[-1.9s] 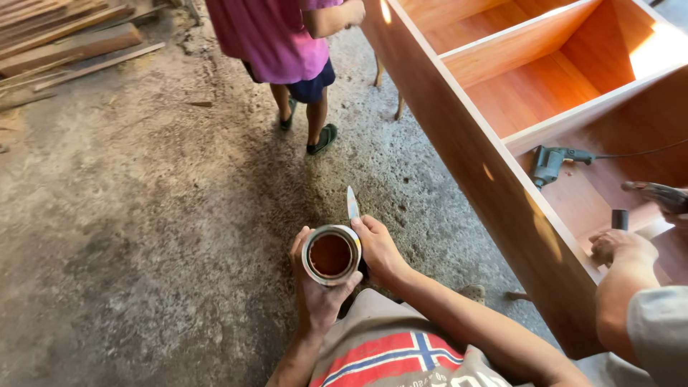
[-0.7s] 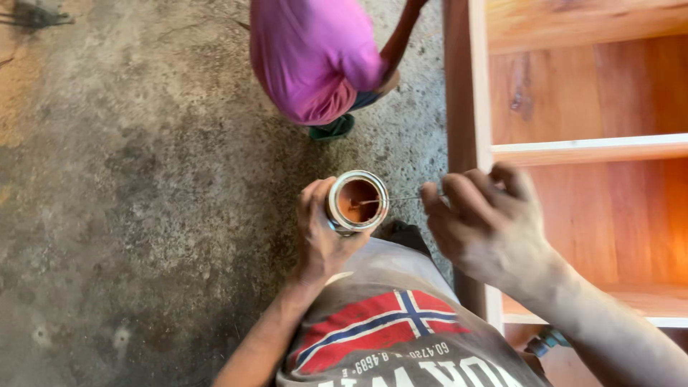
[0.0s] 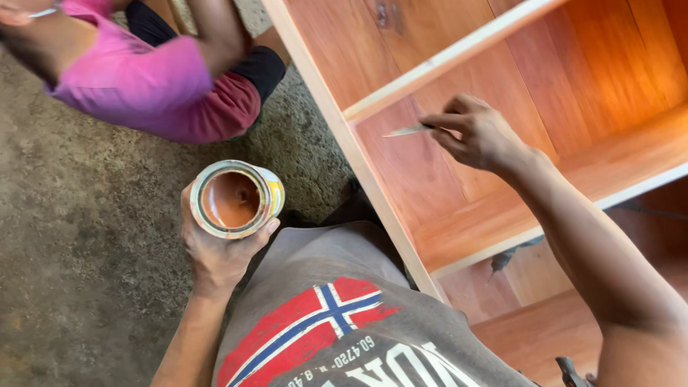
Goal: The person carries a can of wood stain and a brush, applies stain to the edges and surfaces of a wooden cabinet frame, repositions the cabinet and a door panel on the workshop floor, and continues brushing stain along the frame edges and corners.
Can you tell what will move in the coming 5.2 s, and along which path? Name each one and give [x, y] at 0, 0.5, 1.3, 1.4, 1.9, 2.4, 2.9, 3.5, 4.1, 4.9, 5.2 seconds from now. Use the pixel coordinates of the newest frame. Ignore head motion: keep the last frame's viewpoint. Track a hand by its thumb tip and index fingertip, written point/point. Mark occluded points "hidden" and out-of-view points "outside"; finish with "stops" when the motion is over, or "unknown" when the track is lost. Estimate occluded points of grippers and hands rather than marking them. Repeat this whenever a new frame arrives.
small yellow tin can of wood stain: [235, 199] [270, 221] [272, 230] [271, 230] [275, 236] [274, 241] [274, 246] stops
small knife with dark handle: [417, 129] [395, 126] [378, 122] [378, 120] [383, 126] [379, 127] [377, 134] [379, 137] [385, 140] stops
left hand: [277, 220]/[218, 177] [302, 240]/[253, 196] [303, 248]/[257, 206] [302, 248]/[255, 207] [305, 254]/[262, 214] [305, 258]/[260, 218] [305, 263]/[257, 221] [299, 266]/[248, 222] stops
right hand: [438, 133]/[426, 123] [401, 122]/[387, 121] [381, 117]/[374, 116] [378, 113]/[376, 112] [382, 117]/[385, 121] [378, 118]/[380, 120] [376, 124]/[378, 126] [381, 129]/[380, 129] [385, 133]/[385, 135] stops

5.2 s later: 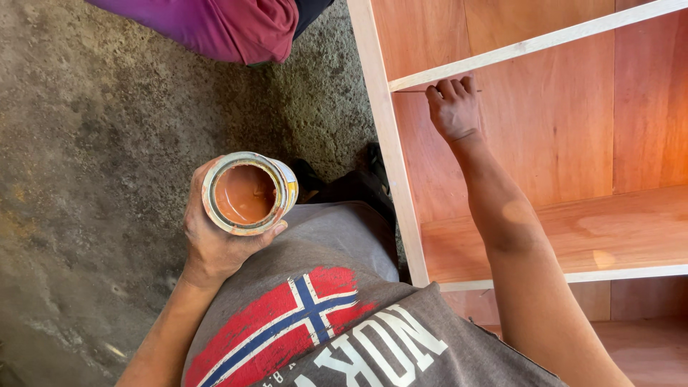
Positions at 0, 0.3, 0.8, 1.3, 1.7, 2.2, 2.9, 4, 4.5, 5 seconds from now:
small yellow tin can of wood stain: [248, 192] [249, 191] [247, 194] [246, 192] [259, 189] [241, 156] [277, 118] [422, 199] [412, 198] [405, 193]
small knife with dark handle: [423, 91] [423, 94] [425, 92] [448, 96] [476, 113] [486, 195] [438, 283] [438, 310] [416, 232] [381, 282]
left hand: [284, 224]/[231, 161] [284, 222]/[231, 158] [284, 225]/[233, 166] [282, 221]/[231, 161] [292, 220]/[247, 158] [263, 185]/[231, 137] [286, 159]/[281, 105] [392, 207]/[446, 185] [386, 197]/[444, 180] [377, 192]/[440, 178]
right hand: [427, 81]/[426, 84] [426, 83]/[424, 87] [424, 81]/[422, 83] [449, 93]/[448, 86] [485, 111]/[484, 109] [496, 215]/[497, 208] [425, 294]/[450, 292] [421, 336]/[441, 329] [401, 267]/[421, 241] [359, 296]/[379, 293]

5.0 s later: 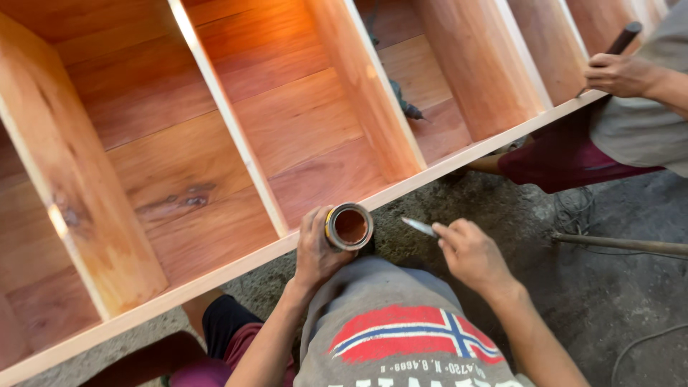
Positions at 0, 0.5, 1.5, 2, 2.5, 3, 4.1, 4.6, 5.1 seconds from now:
small yellow tin can of wood stain: [348, 227] [349, 240] [655, 305] outside outside outside hidden outside outside
small knife with dark handle: [425, 228] [472, 274] [653, 386] outside hidden hidden hidden outside outside
left hand: [354, 248]/[331, 207] [350, 259]/[335, 223] [608, 320]/[607, 278] outside outside outside outside outside outside
right hand: [441, 243]/[435, 227] [468, 288]/[467, 273] [595, 380]/[595, 373] [677, 324]/[666, 321] outside outside outside outside outside

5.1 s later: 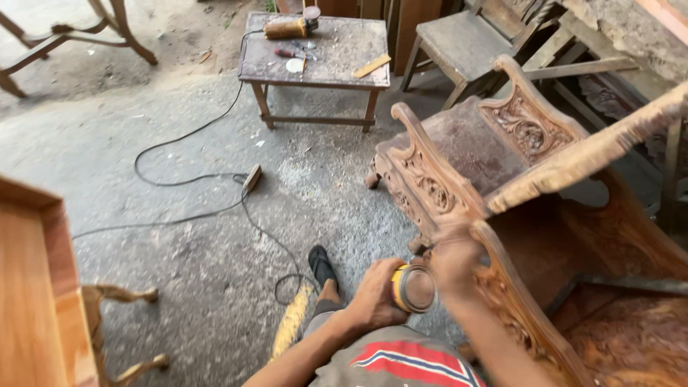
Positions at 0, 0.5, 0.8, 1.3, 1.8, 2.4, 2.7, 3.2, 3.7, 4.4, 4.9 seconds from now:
small yellow tin can of wood stain: [412, 288] [346, 185] [326, 164] [291, 111] [350, 61] [345, 59] [344, 54] [345, 64] stops
small knife with dark handle: [425, 227] [353, 124] [304, 103] [282, 82] [345, 34] [342, 36] [341, 31] [346, 45] stops
left hand: [402, 307]/[399, 263] [335, 185]/[325, 149] [330, 155]/[312, 123] [307, 80]/[279, 58] [290, 64]/[270, 54] [277, 47]/[275, 54] [272, 55]/[269, 56] [278, 53]/[277, 57] [274, 52]/[273, 58] [201, 68]/[206, 73] [152, 112]/[155, 115]
right hand: [457, 226]/[450, 227] [347, 123]/[351, 114] [303, 101]/[308, 96] [293, 91]/[289, 72] [330, 45]/[347, 29] [327, 44]/[346, 25] [327, 37]/[341, 11] [316, 41]/[315, 23] [314, 19]/[314, 15] [240, 33]/[233, 31] [187, 50]/[181, 52]

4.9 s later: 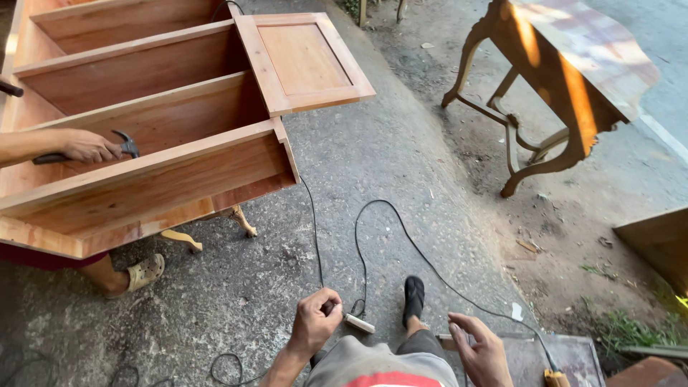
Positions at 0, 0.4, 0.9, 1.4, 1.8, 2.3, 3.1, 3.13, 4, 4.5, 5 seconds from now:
wooden cabinet door panel: [304, 59] [304, 59] [304, 59] [304, 59] [294, 57] [294, 61] [290, 28] [290, 23] outside outside outside
left hand: [340, 302]/[338, 305] [357, 227]/[352, 238] [375, 166]/[362, 152] [319, 107]/[283, 106] [319, 103]/[290, 114] [306, 103]/[296, 136] [348, 72]/[343, 83] [347, 69]/[341, 79] outside outside outside
right hand: [451, 324]/[451, 312] [447, 222]/[442, 216] [476, 168]/[470, 163] [449, 99]/[444, 94] [406, 64]/[400, 62] [347, 38]/[338, 34] [304, 0]/[294, 4] outside outside outside outside

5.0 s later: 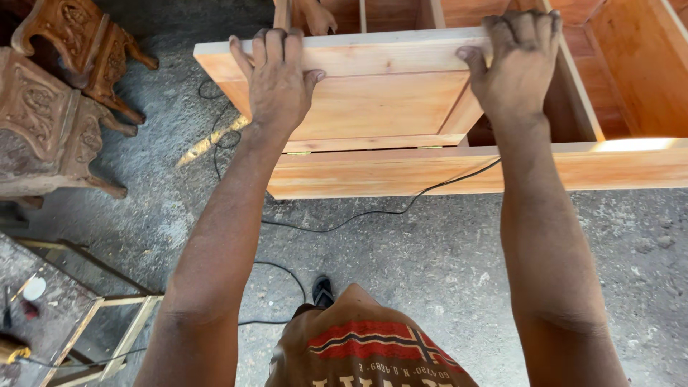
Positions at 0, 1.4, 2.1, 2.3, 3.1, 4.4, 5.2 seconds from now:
wooden cabinet door panel: [371, 99] [356, 213] [348, 210] [348, 211] [347, 211] [348, 217] [349, 227]
left hand: [329, 68]/[303, 22] [311, 285]/[322, 246] [317, 268]/[329, 235] [319, 268]/[330, 235] [320, 274]/[329, 240] [282, 177]/[281, 169] [280, 189]/[284, 175]
right hand: [469, 57]/[491, 28] [463, 269]/[454, 249] [437, 273]/[428, 241] [431, 267]/[425, 239] [425, 268]/[420, 245] [421, 171]/[425, 188] [427, 181]/[434, 198]

